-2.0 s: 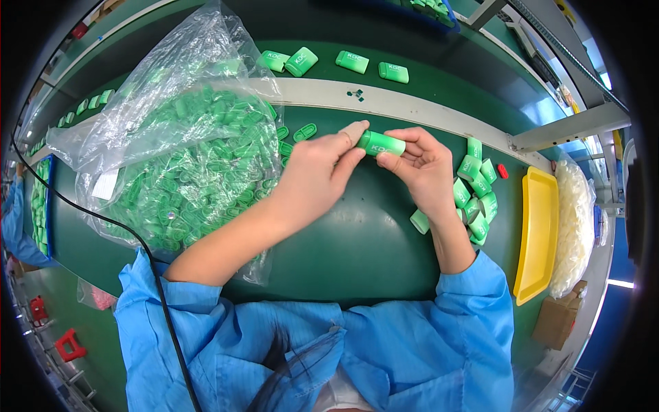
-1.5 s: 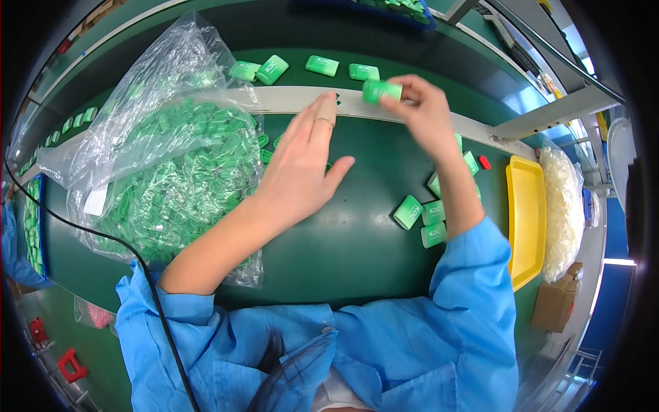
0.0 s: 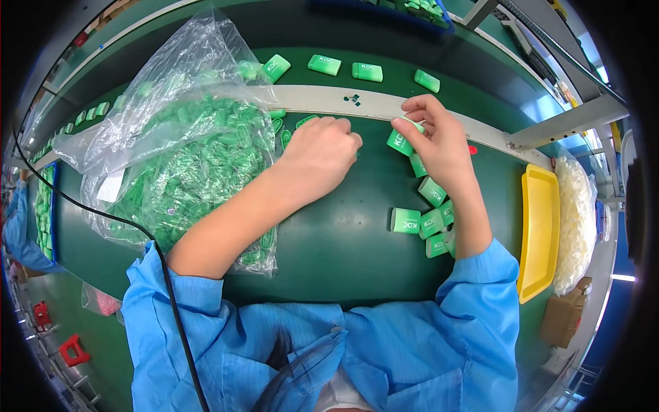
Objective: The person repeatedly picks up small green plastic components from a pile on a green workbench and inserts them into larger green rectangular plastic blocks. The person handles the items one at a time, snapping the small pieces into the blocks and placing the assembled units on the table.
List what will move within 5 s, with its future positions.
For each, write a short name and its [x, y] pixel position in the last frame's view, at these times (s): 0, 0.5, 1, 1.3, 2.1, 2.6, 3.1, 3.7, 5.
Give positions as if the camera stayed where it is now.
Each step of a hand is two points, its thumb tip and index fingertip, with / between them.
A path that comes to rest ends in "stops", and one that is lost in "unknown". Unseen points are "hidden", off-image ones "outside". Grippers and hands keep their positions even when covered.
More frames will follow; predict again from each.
green KDC block: [405, 137] [374, 114] [372, 117] [364, 121] [438, 86] [407, 63] stops
green KDC block: [418, 164] [418, 164] [418, 164] [418, 164] [418, 164] [392, 132] [381, 133] [381, 136] [445, 80]
small green oval insert: [348, 149] [343, 111] [355, 119] [353, 124] hidden hidden hidden hidden hidden
small green oval insert: hidden hidden hidden hidden hidden [368, 150] [354, 130] [362, 136] hidden
left hand: [347, 160]/[351, 145] [341, 112]/[349, 104] [353, 128]/[353, 109] [352, 139]/[350, 104] [302, 132]/[303, 118] [359, 157]/[359, 146] [354, 139]/[354, 120] [360, 146]/[360, 123] [317, 132]/[320, 121]
right hand: [397, 121]/[404, 112] [375, 119]/[374, 102] [379, 134]/[381, 113] [376, 135]/[379, 116] [444, 86]/[453, 77] [393, 142]/[391, 128] [381, 141]/[377, 127] [384, 148]/[381, 128] [437, 158]/[438, 142]

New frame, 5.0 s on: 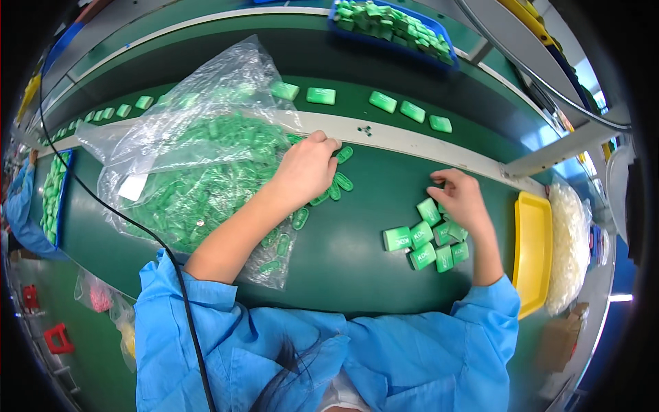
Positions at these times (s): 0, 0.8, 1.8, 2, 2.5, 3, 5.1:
green KDC block: [444, 204] [385, 153] [386, 159] [386, 163] [387, 157] [390, 150] [429, 120]
green KDC block: [456, 184] [456, 184] [456, 184] [456, 184] [456, 184] [456, 184] [389, 165]
left hand: [333, 157]/[336, 148] [372, 164]/[375, 150] [365, 164]/[367, 147] [367, 166]/[369, 149] [369, 166]/[368, 141] [367, 165]/[367, 135] [367, 169]/[368, 150]
right hand: [435, 185]/[437, 171] [389, 159]/[389, 147] [388, 168]/[386, 151] [387, 170]/[385, 154] [388, 168]/[388, 151] [392, 157]/[397, 141] [386, 171]/[383, 155]

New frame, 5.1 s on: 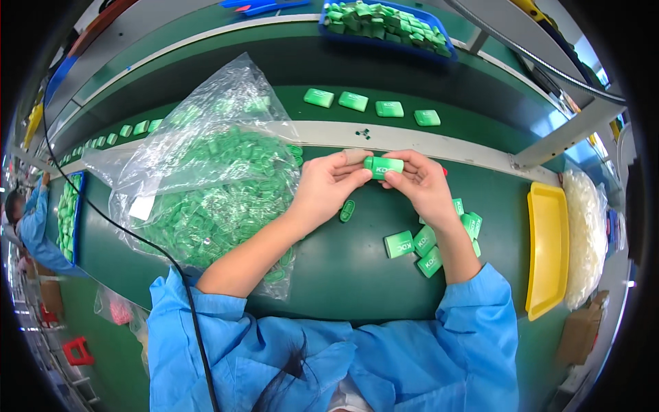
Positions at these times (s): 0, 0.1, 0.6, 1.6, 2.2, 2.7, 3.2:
green KDC block: [387, 168] [385, 167] [386, 169] [385, 171] [437, 118] [432, 123] [432, 123]
green KDC block: [398, 244] [398, 244] [398, 244] [398, 244] [398, 244] [398, 246] [390, 168]
small green oval insert: [347, 210] [347, 210] [347, 210] [347, 210] [347, 210] [365, 194] [361, 162]
left hand: [367, 173]/[368, 153] [366, 175]/[365, 153] [367, 175]/[369, 153] [365, 178]/[368, 152] [341, 188]/[354, 178] [360, 199]/[373, 183] [360, 171]/[360, 148]
right hand: [387, 173]/[383, 157] [385, 176]/[383, 157] [387, 177]/[384, 160] [386, 177]/[386, 159] [440, 114]/[442, 110] [401, 255]/[389, 232] [392, 172]/[391, 159]

